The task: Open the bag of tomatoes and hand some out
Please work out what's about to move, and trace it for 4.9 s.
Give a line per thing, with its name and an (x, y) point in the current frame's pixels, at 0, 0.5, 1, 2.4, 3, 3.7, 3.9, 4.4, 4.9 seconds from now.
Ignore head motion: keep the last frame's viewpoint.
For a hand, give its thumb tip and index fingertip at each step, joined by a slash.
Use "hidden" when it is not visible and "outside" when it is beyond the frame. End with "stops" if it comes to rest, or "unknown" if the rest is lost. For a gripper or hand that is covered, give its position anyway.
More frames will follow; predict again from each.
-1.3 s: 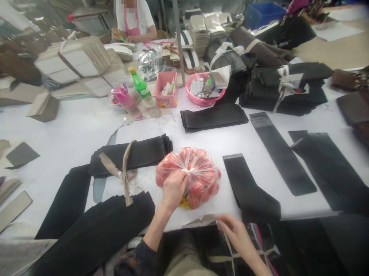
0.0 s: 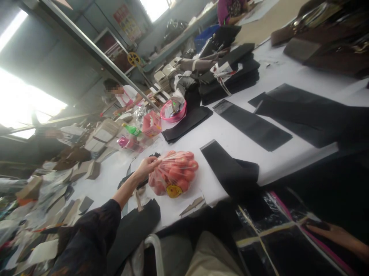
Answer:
clear plastic bag of tomatoes: (174, 173) (178, 171) (171, 170) (164, 163) (158, 159) (160, 162) (155, 160) (146, 158) (142, 154)
left hand: (163, 161)/(155, 167) (171, 158)/(164, 162) (162, 164)/(163, 166) (163, 166)/(165, 167) (150, 161)/(152, 169) (141, 167)/(146, 167) (128, 176)/(139, 174) (113, 174)/(121, 170) (114, 172)/(126, 167)

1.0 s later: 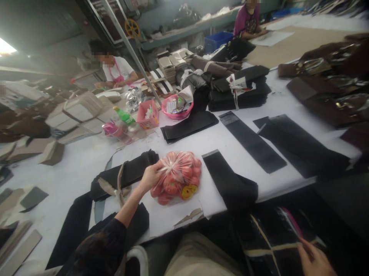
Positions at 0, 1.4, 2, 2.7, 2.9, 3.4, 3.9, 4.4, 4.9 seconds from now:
clear plastic bag of tomatoes: (176, 177) (170, 169) (165, 164) (167, 167) (164, 166) (158, 164) (155, 159) (146, 157) (149, 155)
left hand: (167, 169)/(167, 171) (168, 171)/(169, 172) (161, 167)/(161, 177) (144, 170)/(149, 170) (127, 180)/(139, 177) (114, 181)/(121, 173) (119, 180)/(129, 171) (109, 178)/(125, 167) (118, 176)/(131, 167)
right hand: (300, 246)/(299, 242) (175, 166)/(175, 169) (173, 166)/(173, 169) (195, 151)/(193, 150) (195, 141)/(194, 143) (197, 145)/(198, 140) (192, 140)/(194, 131) (180, 176)/(172, 169) (180, 171)/(179, 161)

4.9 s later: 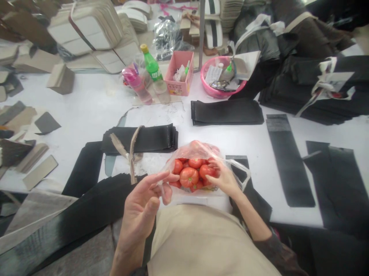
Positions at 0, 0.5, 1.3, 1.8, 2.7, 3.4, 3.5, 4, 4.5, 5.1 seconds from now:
clear plastic bag of tomatoes: (194, 168) (192, 166) (195, 169) (194, 172) (194, 169) (196, 169) (196, 170) (197, 170) (203, 168) (209, 167)
smooth red tomato: (207, 172) (230, 160) (223, 176) (226, 178) (232, 181) (233, 188) (233, 189) (234, 189) (240, 192) (247, 195)
smaller red tomato: hidden hidden (196, 161) (194, 162) (225, 160) (226, 166) (227, 167) (230, 168) (240, 170) (250, 172)
large red tomato: (189, 177) (189, 177) (189, 177) (189, 177) (189, 177) (189, 177) (189, 177) (189, 177) (189, 177) (194, 183)
left hand: (153, 197)/(165, 173) (158, 191)/(168, 170) (171, 182)/(175, 168) (156, 187)/(168, 168) (165, 174)/(171, 163) (173, 173)/(170, 157) (174, 173)/(169, 156) (174, 172)/(160, 154) (212, 185)/(219, 178) (199, 186)/(196, 171)
right hand: (207, 175)/(208, 162) (240, 153)/(227, 152) (223, 160)/(210, 153) (197, 163)/(193, 156) (229, 162)/(219, 155) unknown

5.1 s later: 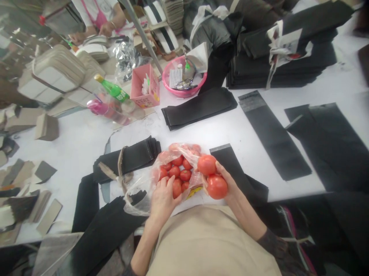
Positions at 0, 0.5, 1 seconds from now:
clear plastic bag of tomatoes: (176, 170) (172, 170) (168, 170)
smaller red tomato: (207, 165) (202, 165) (197, 165)
left hand: (182, 190)/(175, 176) (172, 194)/(168, 179) (183, 190)/(180, 180)

